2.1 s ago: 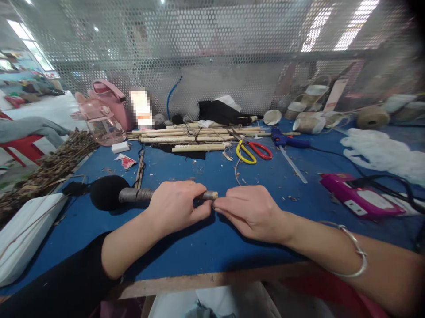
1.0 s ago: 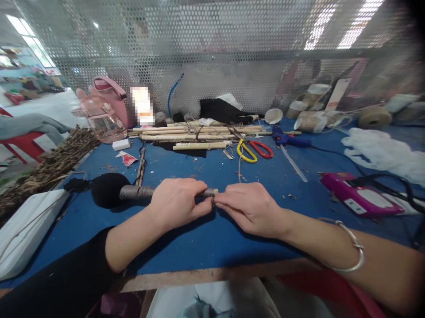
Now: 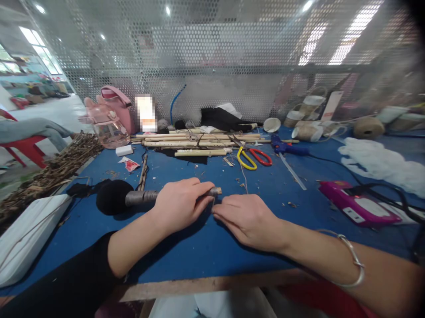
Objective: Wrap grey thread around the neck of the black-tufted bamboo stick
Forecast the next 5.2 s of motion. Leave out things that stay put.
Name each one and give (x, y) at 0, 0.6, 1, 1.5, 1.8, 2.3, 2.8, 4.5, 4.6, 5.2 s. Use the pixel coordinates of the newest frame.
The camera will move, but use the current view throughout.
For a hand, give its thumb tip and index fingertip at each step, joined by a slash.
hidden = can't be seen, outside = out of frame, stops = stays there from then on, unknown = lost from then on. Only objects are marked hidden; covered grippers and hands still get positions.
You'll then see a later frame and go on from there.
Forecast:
black-tufted bamboo stick wrapped in grey thread: (142, 199) (147, 200) (141, 200) (129, 196) (124, 196) (109, 195) (108, 195) (132, 197) (130, 189) (135, 186)
scissors with yellow and red handles: (250, 155) (250, 155) (250, 155) (250, 155) (245, 153) (287, 140) (253, 231) (251, 157) stops
blue hot glue gun: (288, 148) (288, 148) (288, 148) (288, 148) (288, 148) (288, 148) (288, 148) (306, 112) (291, 114) (254, 170)
length of grey thread: (245, 181) (246, 169) (246, 180) (256, 176) (251, 192) stops
left hand: (211, 199)/(214, 191) (219, 213)/(218, 198) (211, 195)/(215, 188) (209, 184)/(212, 174) (206, 180)/(209, 169) (191, 164)/(194, 154) (190, 164)/(191, 152) (210, 192)/(216, 186) (210, 189)/(216, 186) (211, 194)/(213, 195)
right hand: (219, 214)/(216, 218) (223, 189)/(218, 195) (217, 211)/(214, 215) (224, 214)/(220, 215) (247, 155)/(248, 148) (269, 147)/(264, 139) (262, 245)/(227, 224) (296, 118)/(288, 123) (283, 124)/(274, 128) (261, 180)/(252, 185)

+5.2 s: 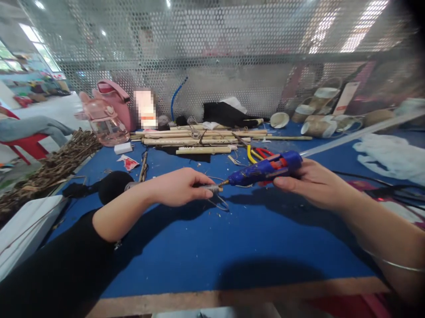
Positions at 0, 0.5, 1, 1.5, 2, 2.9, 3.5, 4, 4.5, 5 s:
black-tufted bamboo stick wrapped in grey thread: (131, 186) (133, 187) (133, 187) (134, 188) (135, 189) (127, 194) (137, 195) (142, 197) (141, 196) (134, 196)
blue hot glue gun: (267, 169) (266, 170) (265, 172) (265, 173) (317, 123) (306, 145) stops
left hand: (216, 196)/(217, 196) (216, 196)/(218, 196) (215, 197)/(218, 197) (215, 198)/(219, 199) (219, 197)/(220, 197) (218, 190)/(227, 183) (218, 194)/(223, 187) (222, 205)/(227, 201) (223, 205)/(227, 199) (216, 185)/(219, 173)
right hand: (274, 180)/(262, 186) (271, 181)/(269, 188) (271, 182)/(268, 187) (271, 184)/(258, 183) (312, 136)/(306, 122) (232, 212)/(210, 178) (232, 209)/(224, 211) (235, 191)/(225, 190) (224, 186)/(222, 190) (227, 205)/(219, 206)

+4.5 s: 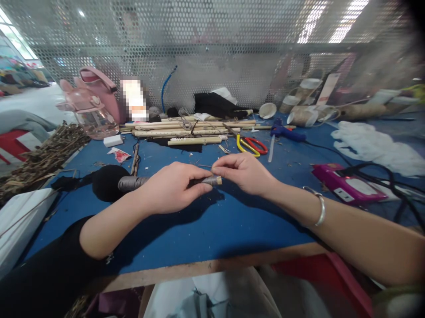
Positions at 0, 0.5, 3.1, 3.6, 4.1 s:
black-tufted bamboo stick wrapped in grey thread: (133, 183) (126, 183) (116, 174) (139, 204) (161, 223)
blue hot glue gun: (285, 132) (285, 132) hidden (281, 132) (276, 146)
left hand: (211, 187)/(216, 183) (205, 169)/(208, 159) (210, 158)/(215, 157) (199, 141)/(209, 151) (197, 163)/(208, 168)
right hand: (213, 171)/(211, 175) (216, 187)/(209, 190) unknown

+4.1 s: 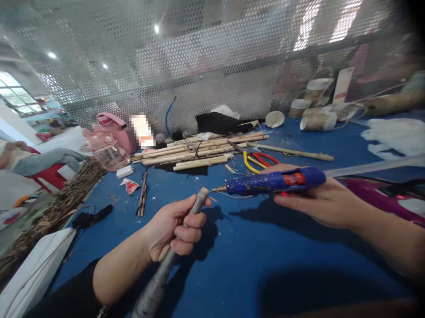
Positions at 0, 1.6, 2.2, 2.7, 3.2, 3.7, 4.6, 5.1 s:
black-tufted bamboo stick wrapped in grey thread: (160, 278) (164, 272) (166, 278) (143, 258) (148, 247) (141, 237) (145, 223) (147, 221)
blue hot glue gun: (278, 182) hidden (289, 141) (302, 142) stops
left hand: (197, 196)/(209, 203) (195, 195)/(206, 204) (205, 208)/(216, 217) (219, 188)/(227, 204) (220, 178)/(226, 196) (220, 190)/(227, 207) (231, 229)/(232, 234) (233, 242)/(233, 235)

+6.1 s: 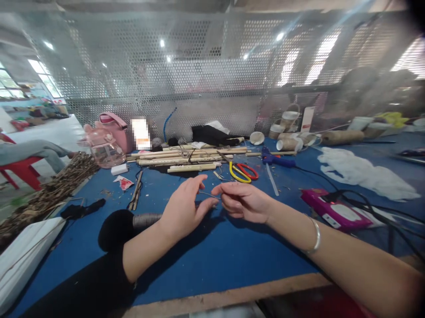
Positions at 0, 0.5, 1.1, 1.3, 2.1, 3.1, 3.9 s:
black-tufted bamboo stick wrapped in grey thread: (145, 222) (145, 226) (145, 226) (145, 226) (145, 226) (211, 212) (155, 265)
left hand: (214, 200)/(210, 185) (208, 175)/(212, 177) (220, 275)/(207, 221) (182, 255)/(196, 215) (186, 226)/(192, 214) (209, 208)/(206, 220) (211, 198)/(212, 210)
right hand: (221, 187)/(217, 195) (215, 185)/(210, 182) (209, 216)/(216, 178) (194, 274)/(185, 217) (211, 292)/(200, 285) (223, 215)/(217, 205) (231, 167)/(233, 167)

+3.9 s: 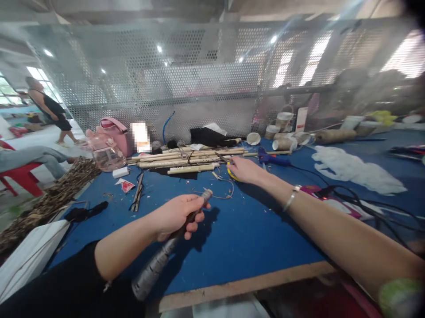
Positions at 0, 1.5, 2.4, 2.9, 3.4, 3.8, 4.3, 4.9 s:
black-tufted bamboo stick wrapped in grey thread: (158, 263) (184, 256) (166, 281) (151, 210) (148, 210) (145, 212) (144, 213) (142, 216)
short thin bamboo piece: (137, 192) (136, 198) (191, 170) (217, 189) (228, 216) (221, 218) (218, 215) (217, 216)
left hand: (210, 197)/(211, 208) (175, 196)/(182, 204) (206, 218)/(211, 232) (201, 213)/(203, 211) (200, 213)/(206, 206) (200, 215)/(202, 212) (201, 215)/(204, 212) (201, 218)/(205, 214)
right hand: (229, 168)/(230, 168) (140, 188)/(137, 192) (195, 174)/(192, 175) (230, 193)/(221, 190) (236, 209)/(229, 214) (231, 212)/(226, 218) (227, 210)/(224, 216) (226, 208)/(222, 214)

